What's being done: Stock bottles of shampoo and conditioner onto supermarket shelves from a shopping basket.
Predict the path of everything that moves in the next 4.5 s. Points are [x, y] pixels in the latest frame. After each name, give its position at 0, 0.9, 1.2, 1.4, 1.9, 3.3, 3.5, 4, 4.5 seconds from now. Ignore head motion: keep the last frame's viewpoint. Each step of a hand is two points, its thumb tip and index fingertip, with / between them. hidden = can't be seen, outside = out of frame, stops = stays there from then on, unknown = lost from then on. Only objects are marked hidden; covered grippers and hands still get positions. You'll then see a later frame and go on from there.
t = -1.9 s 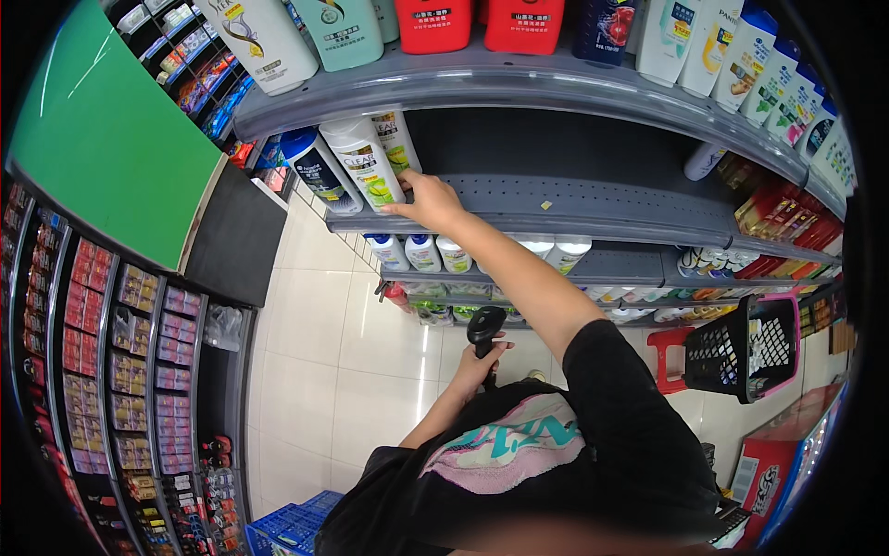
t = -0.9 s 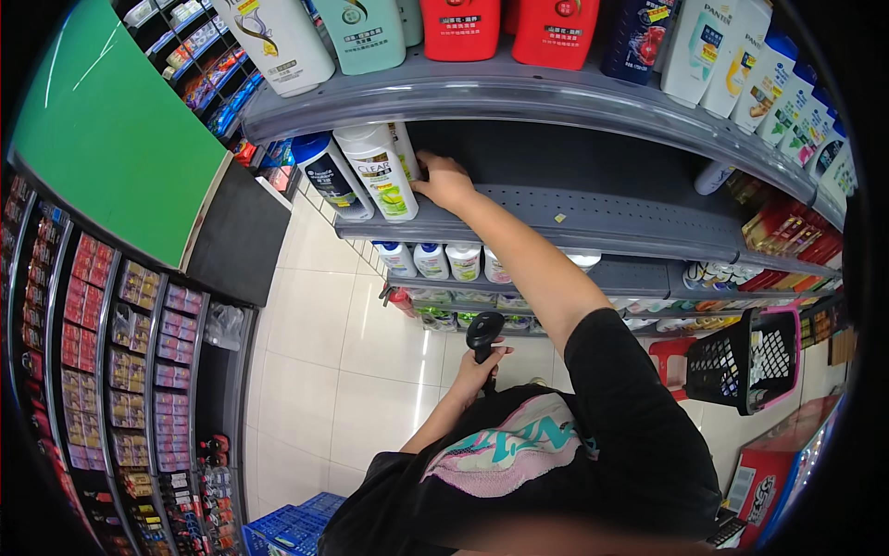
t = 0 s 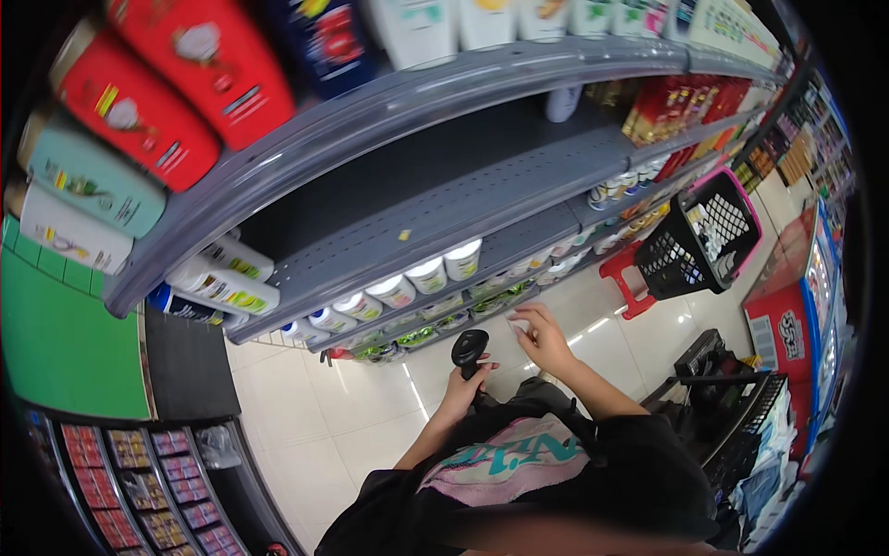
black handheld barcode scanner: [469, 349] [638, 303] [655, 272] [668, 254] [685, 237] [737, 284] [737, 288] [736, 267] [728, 240]
brown shampoo bottle: hidden hidden hidden hidden hidden hidden hidden [694, 246] [711, 195]
left hand: [489, 365]/[489, 355] [645, 322]/[638, 316] [662, 289]/[658, 289] [676, 269]/[671, 270] [696, 256]/[690, 248] [662, 274]/[659, 266] [656, 278]/[653, 270] [693, 249]/[686, 238] [708, 197]/[700, 178]
right hand: [517, 330]/[514, 318] [656, 357]/[656, 350] [666, 337]/[665, 330] [681, 316]/[680, 310] [694, 277]/[693, 276] [736, 289]/[733, 290] [736, 294]/[733, 294] [734, 276]/[731, 275] [725, 254]/[724, 260]

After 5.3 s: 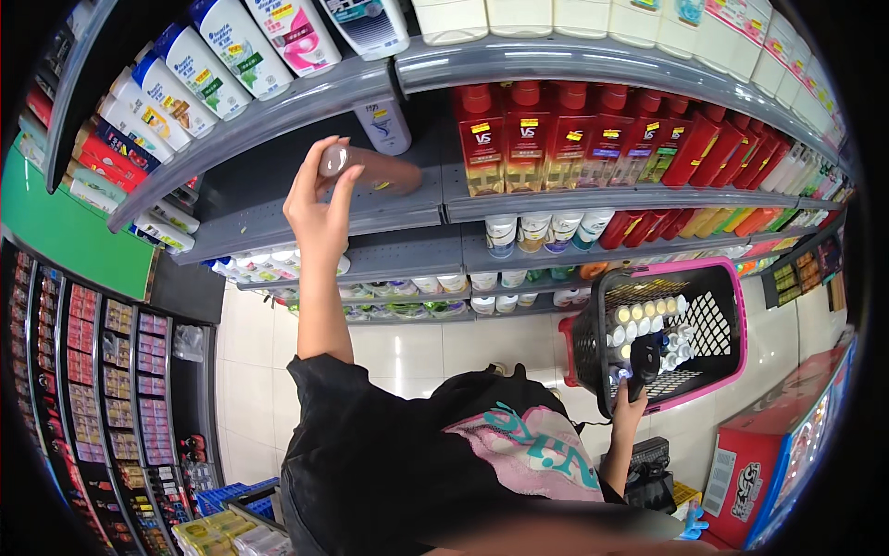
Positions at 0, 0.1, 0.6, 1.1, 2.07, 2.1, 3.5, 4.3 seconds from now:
black handheld barcode scanner: [643, 361] [639, 361] [630, 354] [623, 357] [614, 359] [614, 359] [610, 355] [607, 356]
brown shampoo bottle: [372, 168] [372, 166] [401, 154] [410, 152] [423, 152] stops
lavender shampoo bottle: [383, 125] [383, 125] [383, 125] [383, 125] [383, 125] [383, 125] [362, 147] [361, 156]
left hand: [353, 165]/[335, 138] [355, 158]/[337, 131] [412, 137]/[384, 115] [430, 179]/[418, 157] [441, 180]/[430, 159] [441, 180]/[431, 159] [365, 166]/[359, 146] [366, 179]/[359, 156]
right hand: [622, 379]/[621, 387] [619, 376]/[618, 389] [610, 373]/[611, 379] [603, 376]/[604, 381] [595, 378]/[596, 383] stops

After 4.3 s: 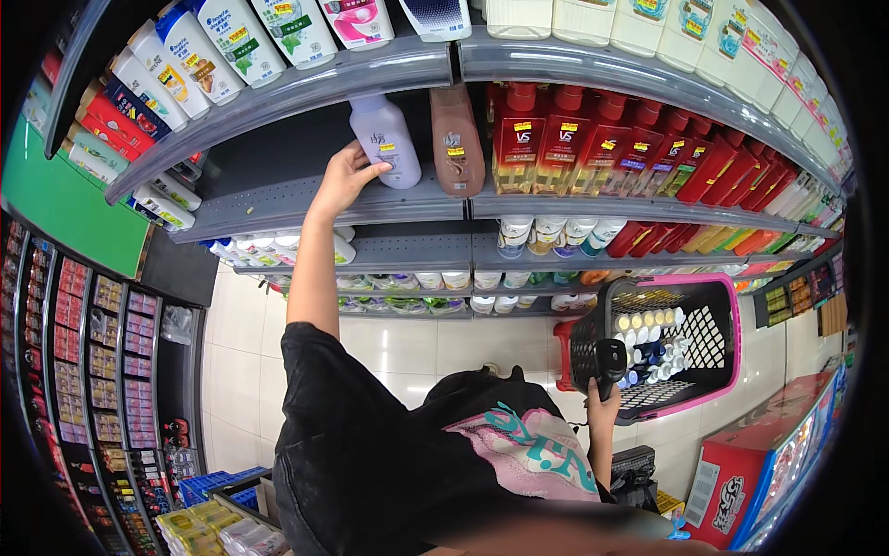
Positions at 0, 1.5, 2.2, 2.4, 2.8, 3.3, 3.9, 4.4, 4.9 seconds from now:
black handheld barcode scanner: [610, 361] [661, 398] [651, 427] [650, 432] [656, 421] [657, 385] [639, 362] [625, 365] [622, 364]
brown shampoo bottle: hidden hidden hidden [581, 360] [611, 363] [643, 313] [415, 213] [377, 153] [389, 145]
lavender shampoo bottle: [386, 142] hidden hidden hidden hidden hidden [401, 119] stops
left hand: [389, 167]/[383, 142] [602, 301]/[606, 295] [575, 368]/[574, 366] [569, 368]/[568, 367] [599, 361]/[601, 356] [610, 309]/[608, 287] [379, 226]/[360, 187] [356, 128]/[341, 103] [399, 144]/[379, 131]
right hand: [591, 381]/[593, 385] [644, 406]/[638, 411] [641, 432]/[637, 434] [640, 437]/[635, 442] [642, 429]/[641, 427] [639, 399]/[636, 403] [621, 376]/[619, 383] [603, 379]/[603, 386] [602, 378]/[601, 387]

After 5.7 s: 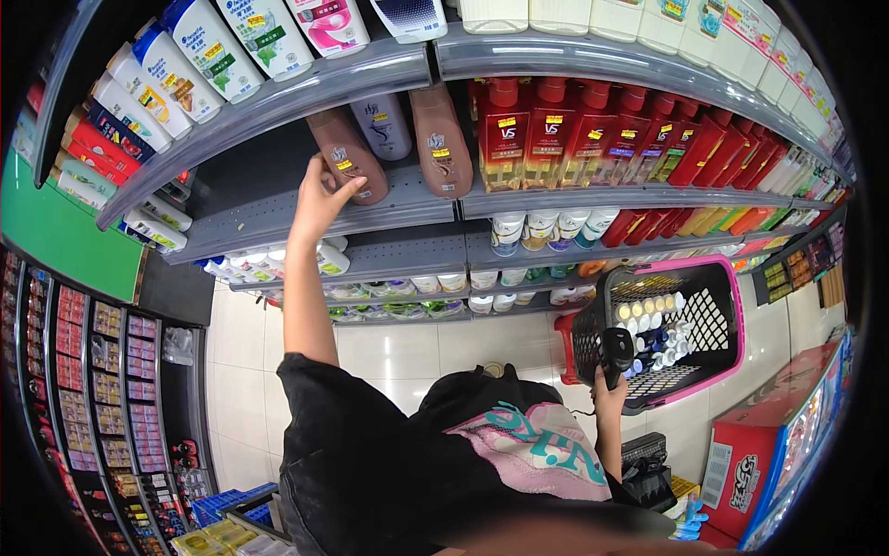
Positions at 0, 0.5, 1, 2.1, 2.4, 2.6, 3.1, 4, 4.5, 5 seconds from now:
brown shampoo bottle: [440, 143] [441, 143] [434, 144] [428, 122] [438, 124] stops
brown shampoo bottle: [347, 156] [346, 156] [346, 156] [346, 156] [346, 156] [347, 155] [411, 147] [426, 144] stops
left hand: [360, 180]/[341, 159] [459, 181]/[419, 142] [454, 182]/[422, 161] [442, 156]/[415, 131] [377, 174]/[318, 164] [371, 176]/[344, 158] [426, 173]/[405, 149] [447, 180]/[419, 156] [378, 137]/[347, 127] [415, 130]/[357, 118]

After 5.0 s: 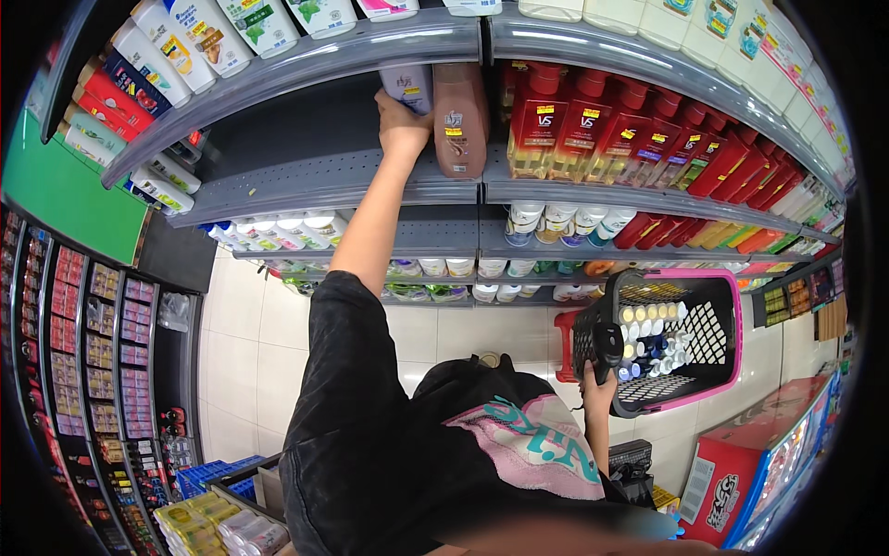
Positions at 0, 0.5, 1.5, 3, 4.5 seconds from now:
black handheld barcode scanner: [607, 346] [606, 345] [604, 331] [566, 332] [547, 341]
lavender shampoo bottle: [407, 90] [346, 103] [350, 110] stops
white pump bottle: hidden hidden hidden [660, 364] [672, 338]
left hand: [442, 108]/[383, 90] [378, 118]/[334, 106] [498, 280]/[500, 257] [572, 350]/[566, 356] [554, 361]/[548, 366]
right hand: [588, 361]/[588, 369] [587, 361]/[587, 366] [570, 359]/[586, 344] [658, 367]/[661, 364] [682, 341]/[687, 331]

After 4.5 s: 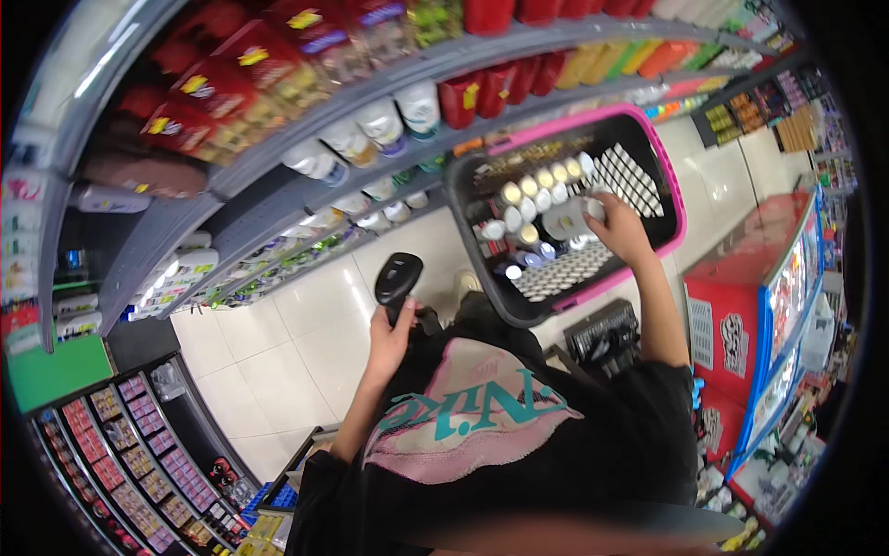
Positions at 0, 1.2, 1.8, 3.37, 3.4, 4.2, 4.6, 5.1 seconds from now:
black handheld barcode scanner: [397, 281] [283, 308] [282, 304] [290, 304] [290, 302] [353, 278] [370, 284] [379, 296]
white pump bottle: [572, 218] [121, 230] [133, 192] stops
left hand: [411, 302]/[413, 305] [297, 326]/[305, 323] [294, 320]/[302, 317] [301, 319]/[309, 318] [301, 319]/[309, 318] [364, 298]/[366, 296] [384, 304]/[383, 297] [393, 313]/[395, 319]
right hand: [589, 219]/[594, 202] [111, 239]/[89, 227] [96, 194]/[99, 170] [129, 240]/[101, 216] [139, 254]/[108, 234] [590, 256]/[594, 246] [592, 247]/[596, 236] [526, 266]/[522, 262]

